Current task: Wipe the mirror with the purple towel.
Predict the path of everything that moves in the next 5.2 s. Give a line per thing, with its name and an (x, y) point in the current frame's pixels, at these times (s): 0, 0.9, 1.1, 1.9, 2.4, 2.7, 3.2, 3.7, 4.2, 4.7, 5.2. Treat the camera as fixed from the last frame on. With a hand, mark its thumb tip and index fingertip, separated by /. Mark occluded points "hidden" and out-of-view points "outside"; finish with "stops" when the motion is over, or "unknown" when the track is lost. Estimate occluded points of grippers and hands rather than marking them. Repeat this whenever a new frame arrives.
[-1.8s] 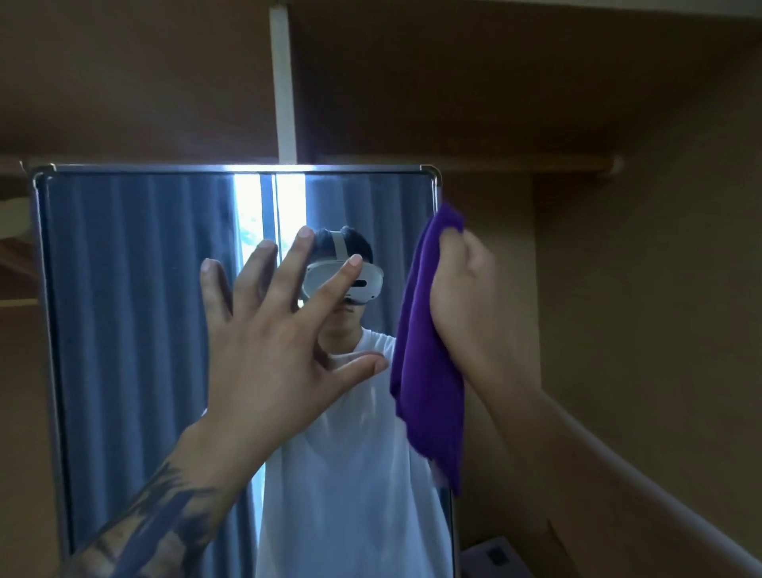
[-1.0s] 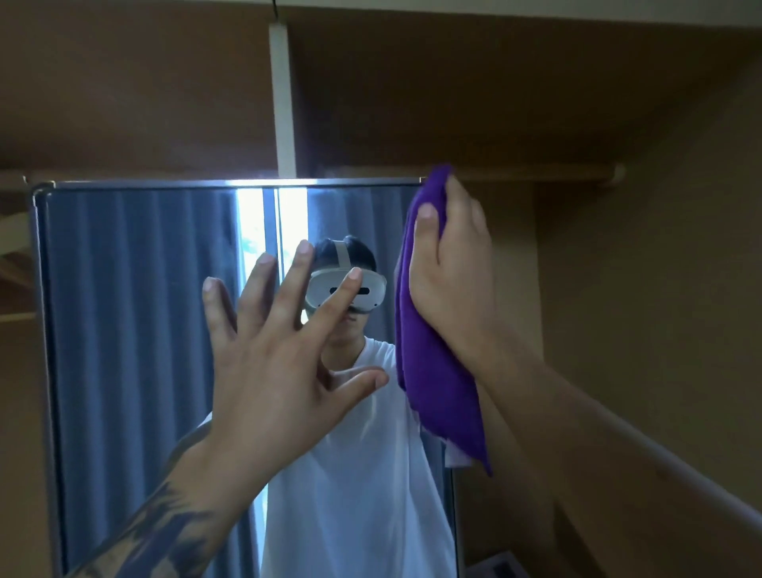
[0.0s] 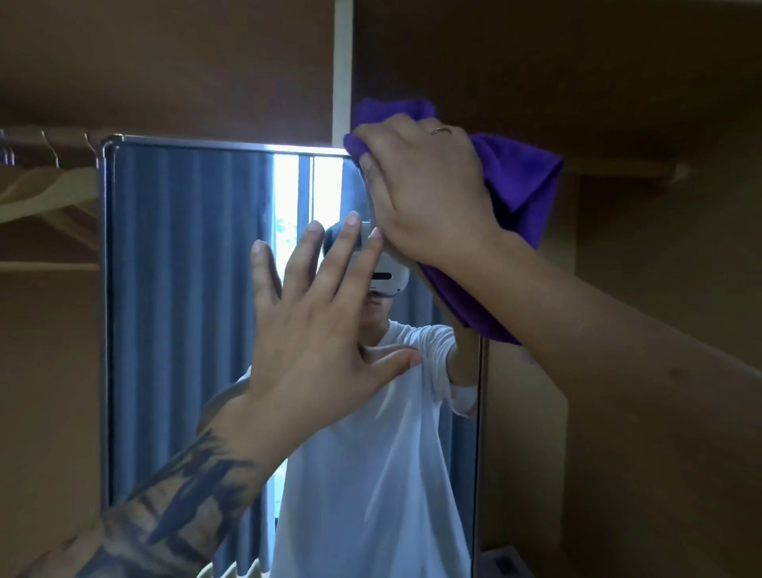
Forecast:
purple towel: (482, 209) (444, 248) (433, 260) (462, 253) (451, 288) (410, 319) (411, 275) (348, 293) (175, 264) (419, 271) (181, 268)
left hand: (419, 350)/(371, 236) (410, 349)/(366, 248) (406, 336)/(365, 243) (221, 242)/(172, 174) (208, 264)/(145, 194) (206, 269)/(139, 191) (200, 271)/(142, 189) (81, 271)/(80, 222) (88, 272)/(93, 231) stops
right hand: (370, 156)/(365, 134) (353, 152)/(340, 127) (350, 149)/(335, 123) (422, 200)/(427, 145) (384, 261)/(394, 177) (334, 332)/(293, 255) (347, 229)/(382, 158) (301, 258)/(285, 190) (106, 223)/(116, 152) (385, 230)/(416, 170) (102, 234)/(117, 158)

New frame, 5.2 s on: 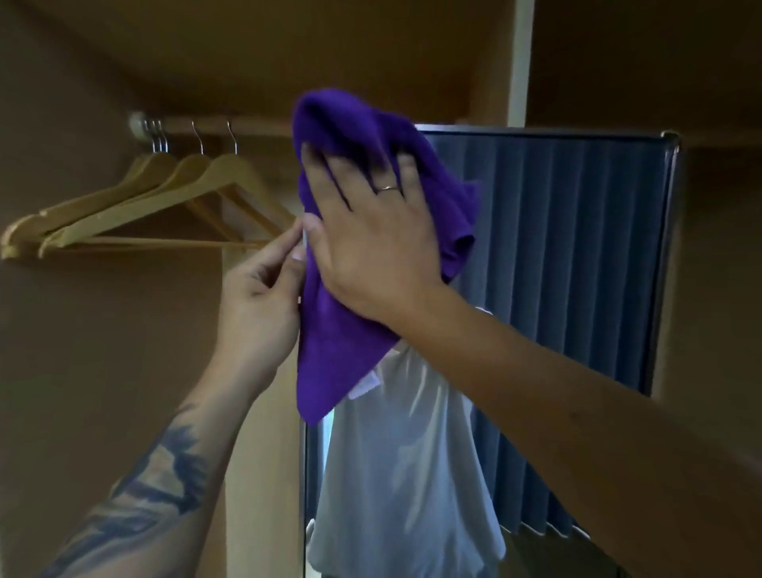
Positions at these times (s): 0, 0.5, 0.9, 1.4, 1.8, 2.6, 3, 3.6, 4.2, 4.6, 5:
purple towel: (369, 244) (588, 254) (378, 259) (608, 256) (394, 240) (555, 242) (386, 274) (574, 251) (431, 393) (401, 197) (424, 370)
left hand: (302, 248)/(304, 215) (300, 247)/(299, 209) (301, 249)/(303, 212) (297, 250)/(301, 216) (299, 250)/(300, 215) (299, 250)/(301, 218) (303, 253)/(310, 219) (301, 255)/(301, 224) (301, 265)/(305, 230) (301, 267)/(308, 234) (302, 287)/(310, 243)
right hand: (313, 214)/(324, 145) (538, 220)/(590, 154) (315, 231)/(326, 156) (576, 217)/(615, 156) (341, 208)/(368, 135) (502, 201)/(544, 145) (335, 255)/(334, 188) (528, 212)/(577, 157) (405, 428)/(352, 388) (355, 215)/(322, 151) (383, 388)/(337, 359)

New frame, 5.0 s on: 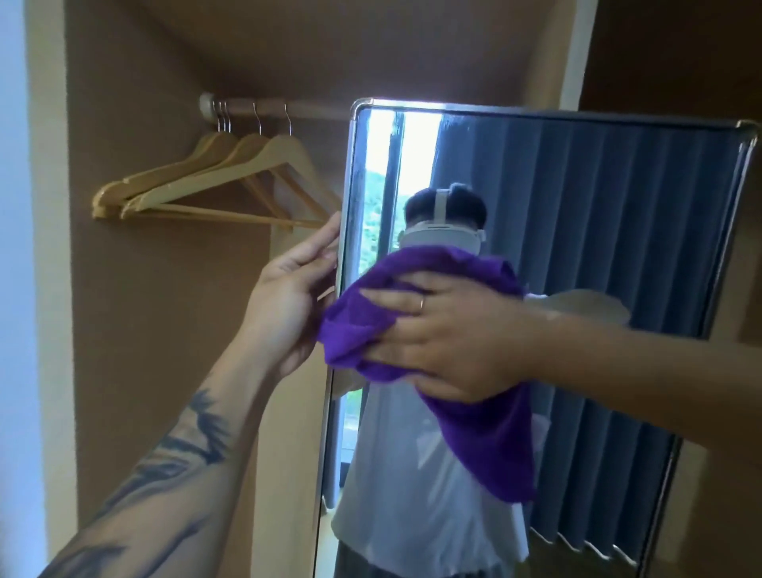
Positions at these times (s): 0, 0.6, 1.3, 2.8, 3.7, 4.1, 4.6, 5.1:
purple towel: (446, 352) (437, 274) (438, 193) (440, 227) (652, 237) (425, 211) (611, 228) (664, 202)
left hand: (338, 260)/(348, 220) (317, 257)/(346, 238) (317, 239)/(351, 231) (350, 260)/(343, 228) (350, 257)/(337, 224) (349, 257)/(341, 224) (347, 262)/(343, 231) (341, 261)/(333, 229)
right hand: (405, 363)/(364, 332) (396, 286)/(364, 244) (394, 203)/(372, 144) (395, 213)/(395, 147) (639, 175)/(691, 131) (376, 177)/(387, 128) (546, 226)/(531, 168) (596, 204)/(583, 143)

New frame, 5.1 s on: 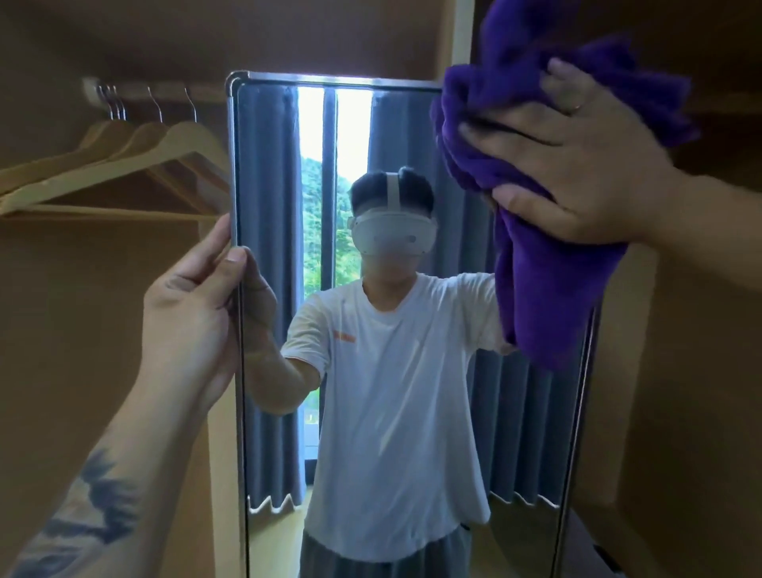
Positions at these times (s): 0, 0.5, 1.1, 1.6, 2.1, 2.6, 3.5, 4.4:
purple towel: (554, 173) (526, 189) (445, 201) (424, 235) (383, 220) (394, 271) (373, 196) (381, 249)
left hand: (238, 255)/(227, 221) (239, 258)/(228, 223) (238, 256)/(230, 222) (243, 256)/(230, 219) (239, 255)/(227, 218) (238, 256)/(226, 218) (237, 265)/(238, 228) (235, 280)/(233, 238)
right hand: (493, 179)/(477, 117) (463, 191)/(450, 131) (403, 205)/(399, 134) (375, 213)/(376, 175) (330, 194)/(345, 141) (338, 244)/(334, 193) (320, 202)/(295, 129) (337, 248)/(305, 187)

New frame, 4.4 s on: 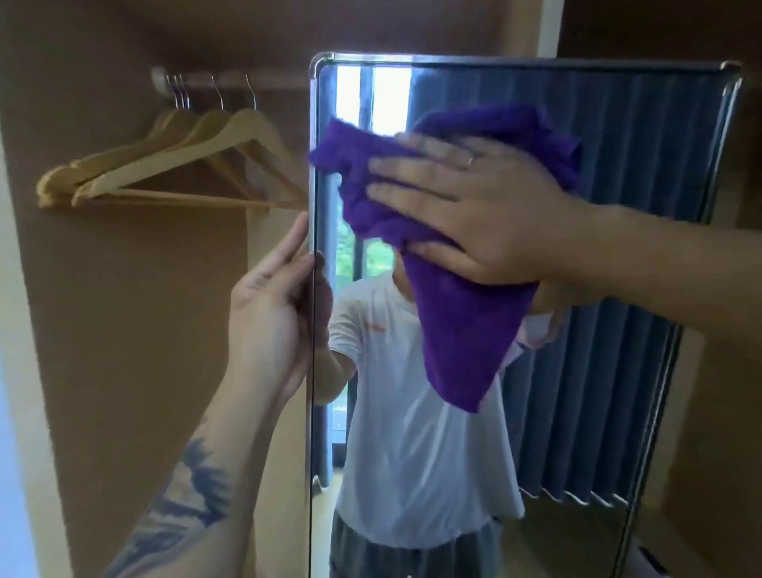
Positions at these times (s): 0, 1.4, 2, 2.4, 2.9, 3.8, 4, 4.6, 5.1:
purple towel: (458, 232) (415, 399) (423, 317) (456, 375) (540, 292) (375, 337) (537, 322) (404, 324) (572, 327)
left hand: (313, 261)/(312, 220) (294, 314)/(309, 288) (284, 306)/(312, 294) (286, 307)/(310, 296) (294, 311)/(314, 295) (269, 301)/(311, 299) (280, 306)/(311, 296) (281, 308)/(310, 300) (285, 311)/(311, 302)
right hand: (414, 230)/(383, 170) (383, 409)/(346, 370) (380, 312)/(353, 266) (420, 378)/(384, 345) (491, 293)/(459, 242) (347, 325)/(351, 264) (499, 305)/(528, 247) (356, 309)/(381, 248) (526, 313)/(545, 254)

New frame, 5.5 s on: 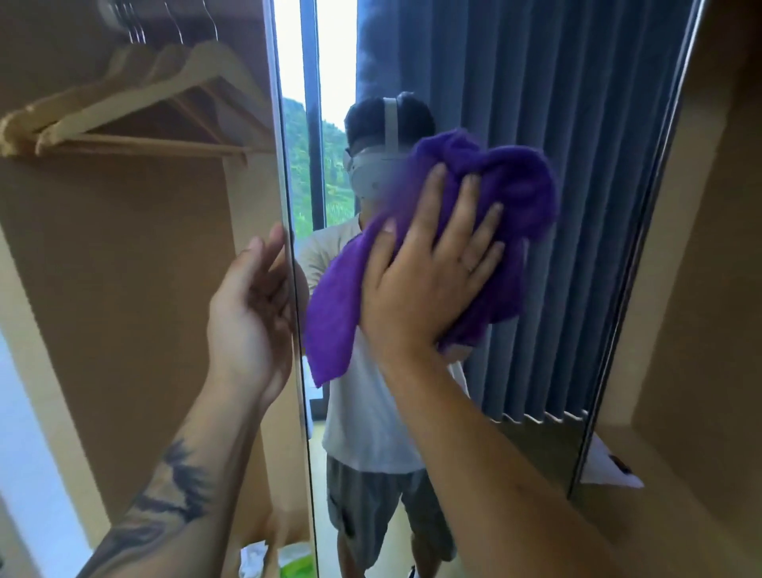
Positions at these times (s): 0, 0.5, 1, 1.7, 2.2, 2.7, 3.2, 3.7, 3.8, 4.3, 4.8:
purple towel: (435, 250) (468, 284) (445, 279) (540, 282) (538, 288) (509, 324) (527, 332) (444, 384) (438, 417) (402, 440) (376, 413)
left hand: (266, 243)/(293, 234) (257, 242)/(290, 237) (260, 243)/(295, 236) (305, 327)/(286, 294) (301, 319)/(284, 294) (297, 331)/(277, 300) (297, 344)/(275, 315) (310, 339)/(288, 311) (310, 339)/(289, 310) (293, 350)/(297, 321) (265, 337)/(296, 325)
right hand: (396, 221)/(442, 177) (432, 285)/(416, 230) (404, 255)/(446, 208) (503, 292)/(483, 242) (502, 292)/(485, 245) (477, 317)/(457, 280) (492, 337)/(478, 298) (424, 392)/(393, 368) (421, 428)/(385, 413) (382, 447)/(359, 443) (352, 413)/(318, 405)

